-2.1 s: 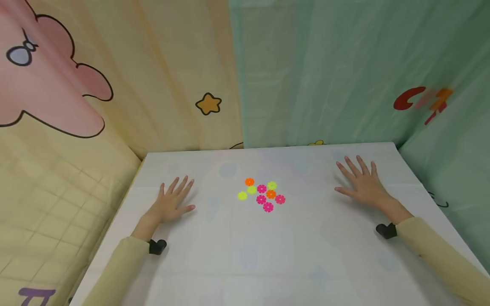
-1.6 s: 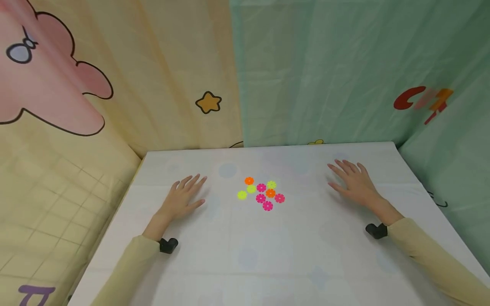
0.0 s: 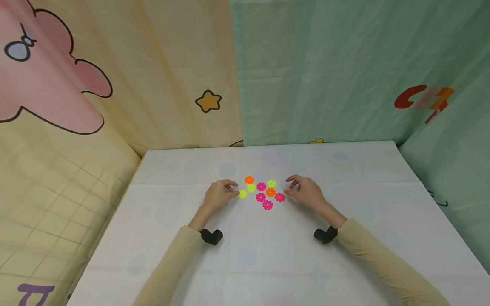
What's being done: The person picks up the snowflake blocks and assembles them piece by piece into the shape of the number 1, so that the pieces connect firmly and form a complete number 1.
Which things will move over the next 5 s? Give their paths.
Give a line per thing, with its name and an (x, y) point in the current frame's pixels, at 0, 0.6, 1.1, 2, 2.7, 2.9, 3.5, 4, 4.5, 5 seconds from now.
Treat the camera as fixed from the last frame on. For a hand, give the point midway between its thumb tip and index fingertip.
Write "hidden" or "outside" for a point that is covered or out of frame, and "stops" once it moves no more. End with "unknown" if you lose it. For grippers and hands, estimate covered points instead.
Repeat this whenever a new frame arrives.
yellow snowflake block: (243, 194) (242, 194) (242, 194) (242, 193) (247, 190) (249, 188) (256, 186) (260, 186) stops
pink snowflake block: (279, 197) (280, 198) (280, 197) (280, 196) (280, 190) (278, 186) (274, 181) (271, 181) stops
left hand: (236, 190) (239, 194) (241, 194) (241, 193) (243, 192) (245, 189) (252, 186) (256, 185) stops
right hand: (285, 188) (281, 197) (280, 199) (283, 196) (281, 190) (279, 186) (275, 180) (272, 180) stops

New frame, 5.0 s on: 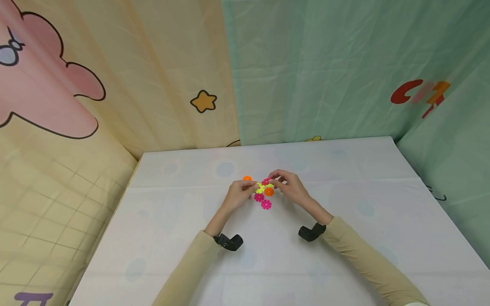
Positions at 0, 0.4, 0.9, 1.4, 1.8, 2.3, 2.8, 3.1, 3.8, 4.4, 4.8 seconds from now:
yellow snowflake block: (260, 188) (260, 190) (262, 192) (262, 192) (261, 192) (255, 188) (249, 187) (246, 187) (245, 186) stops
pink snowflake block: (266, 182) (266, 184) (267, 185) (266, 187) (265, 185) (263, 185) (255, 184) (252, 184) stops
right hand: (267, 181) (266, 184) (267, 186) (267, 186) (267, 185) (265, 185) (265, 186) (266, 191) (263, 204) stops

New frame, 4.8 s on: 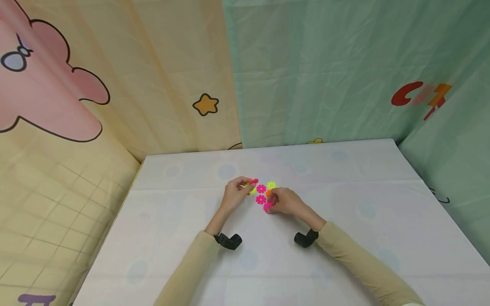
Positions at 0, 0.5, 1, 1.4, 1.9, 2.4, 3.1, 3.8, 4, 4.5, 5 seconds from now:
pink snowflake block: (268, 207) (270, 197) (270, 184) (270, 178) (267, 177) stops
right hand: (267, 208) (269, 196) (271, 184) (271, 177) (268, 176) stops

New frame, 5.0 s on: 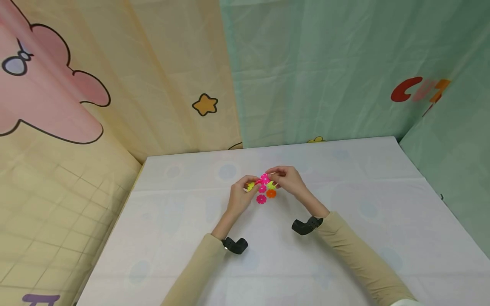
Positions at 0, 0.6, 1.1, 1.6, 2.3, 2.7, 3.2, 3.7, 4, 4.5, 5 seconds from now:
yellow snowflake block: (250, 186) (249, 188) hidden hidden hidden (231, 184) (232, 184) (233, 184) (233, 185) hidden hidden
pink snowflake block: (258, 181) (256, 183) (249, 181) (240, 178) (235, 178) (236, 177) (238, 177) (239, 178) (238, 179) (240, 179) hidden
pink snowflake block: (265, 178) (262, 180) (255, 176) (246, 173) (241, 173) (242, 172) (244, 173) (245, 174) (246, 175) stops
orange snowflake block: hidden hidden hidden (249, 182) (249, 182) (249, 182) (250, 182) (250, 181) (254, 180) (256, 176) (257, 170)
left hand: (259, 183) (260, 183) (253, 180) (244, 176) (240, 176) (240, 176) (242, 175) (244, 177) (244, 177) stops
right hand: (266, 175) (264, 175) (268, 176) (264, 175) (252, 177) (249, 179) (249, 181) (250, 181) (252, 177) (256, 173) (257, 169)

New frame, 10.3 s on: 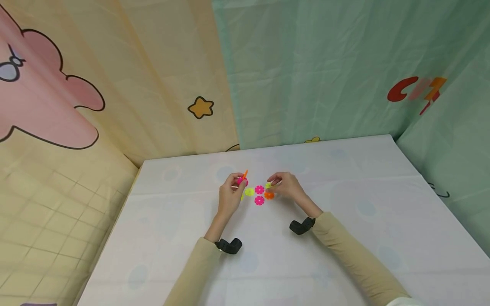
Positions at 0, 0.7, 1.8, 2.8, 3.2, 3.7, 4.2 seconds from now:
pink snowflake block: (239, 185) hidden (246, 193) (249, 195) (251, 195) hidden hidden
pink snowflake block: (242, 180) (241, 182) (246, 186) (249, 188) hidden hidden hidden
orange snowflake block: (245, 175) (247, 177) (248, 178) (252, 180) (254, 180) stops
orange snowflake block: (269, 195) (269, 195) (269, 196) (270, 178) (268, 174) (264, 175) (263, 176)
left hand: (243, 178) (245, 180) (246, 182) (249, 183) (253, 184) stops
right hand: (266, 187) (267, 192) (267, 198) (269, 178) (266, 173) (262, 173) (261, 174)

